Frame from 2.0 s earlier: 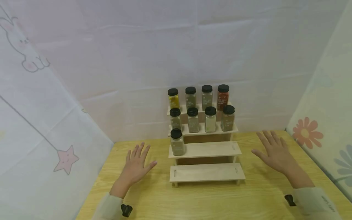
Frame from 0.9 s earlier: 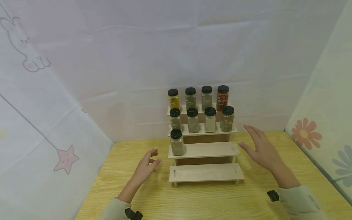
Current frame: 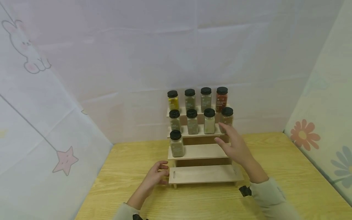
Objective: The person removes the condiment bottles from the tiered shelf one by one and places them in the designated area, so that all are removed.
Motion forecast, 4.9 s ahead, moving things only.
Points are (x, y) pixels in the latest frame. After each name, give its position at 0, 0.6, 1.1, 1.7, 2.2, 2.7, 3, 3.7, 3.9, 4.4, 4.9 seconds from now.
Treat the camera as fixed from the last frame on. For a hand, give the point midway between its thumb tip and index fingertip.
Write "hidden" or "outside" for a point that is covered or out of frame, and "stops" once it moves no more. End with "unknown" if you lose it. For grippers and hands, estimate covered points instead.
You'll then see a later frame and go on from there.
black-lidded jar of tan spice: (177, 144) (177, 144) (177, 144) (177, 144) (177, 144) (177, 144) (177, 145) (178, 146) (183, 146) (201, 145) (220, 146)
right hand: (212, 132) (200, 134) (189, 133) (178, 134) (172, 136) (170, 138) (170, 139) (171, 141) (176, 142) (194, 141) (213, 141)

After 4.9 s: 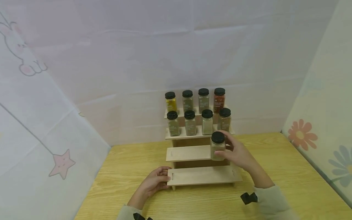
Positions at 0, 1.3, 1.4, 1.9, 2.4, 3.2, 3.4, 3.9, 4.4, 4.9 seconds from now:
black-lidded jar of tan spice: (218, 147) (250, 145) (250, 146) (249, 148) (248, 149) (247, 151) stops
right hand: (211, 141) (245, 140) (245, 140) (244, 143) (243, 144) (241, 146) (241, 146) (241, 145) (242, 144) (240, 131)

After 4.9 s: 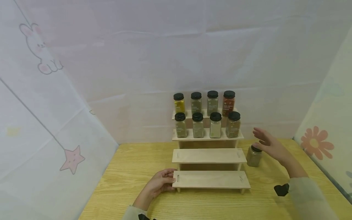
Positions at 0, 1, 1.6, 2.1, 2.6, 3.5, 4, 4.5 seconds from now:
black-lidded jar of brown spice: (233, 125) (233, 125) (233, 125) (233, 125) (233, 125) (239, 125) (252, 126) (263, 129)
right hand: (249, 135) (237, 121) (232, 119) (229, 119) (227, 119) (233, 118) (247, 121) (258, 124)

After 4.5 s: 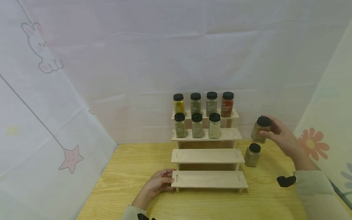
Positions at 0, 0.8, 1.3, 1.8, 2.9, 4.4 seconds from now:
black-lidded jar of brown spice: (261, 130) (273, 136) (276, 140) (274, 143) (272, 149) (268, 154)
right hand: (256, 124) (269, 131) (271, 135) (269, 138) (267, 143) (264, 148)

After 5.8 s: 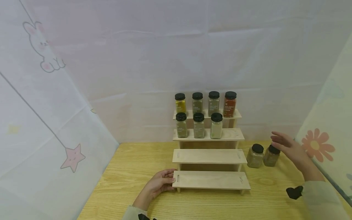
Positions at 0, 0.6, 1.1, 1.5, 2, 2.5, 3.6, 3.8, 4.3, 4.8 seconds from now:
right hand: (268, 137) (253, 129) (243, 126) (235, 124) (227, 121) (221, 120) (213, 119) stops

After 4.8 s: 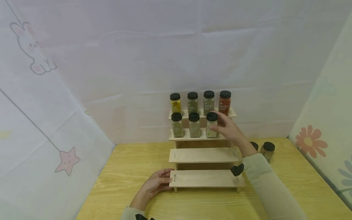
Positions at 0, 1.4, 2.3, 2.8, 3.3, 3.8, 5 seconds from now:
black-lidded jar of off-white powder: (212, 125) (236, 129) (264, 135) (277, 142) (287, 147) (289, 152) (282, 155)
right hand: (206, 119) (230, 122) (258, 129) (274, 135) (283, 139) (287, 144) (278, 147)

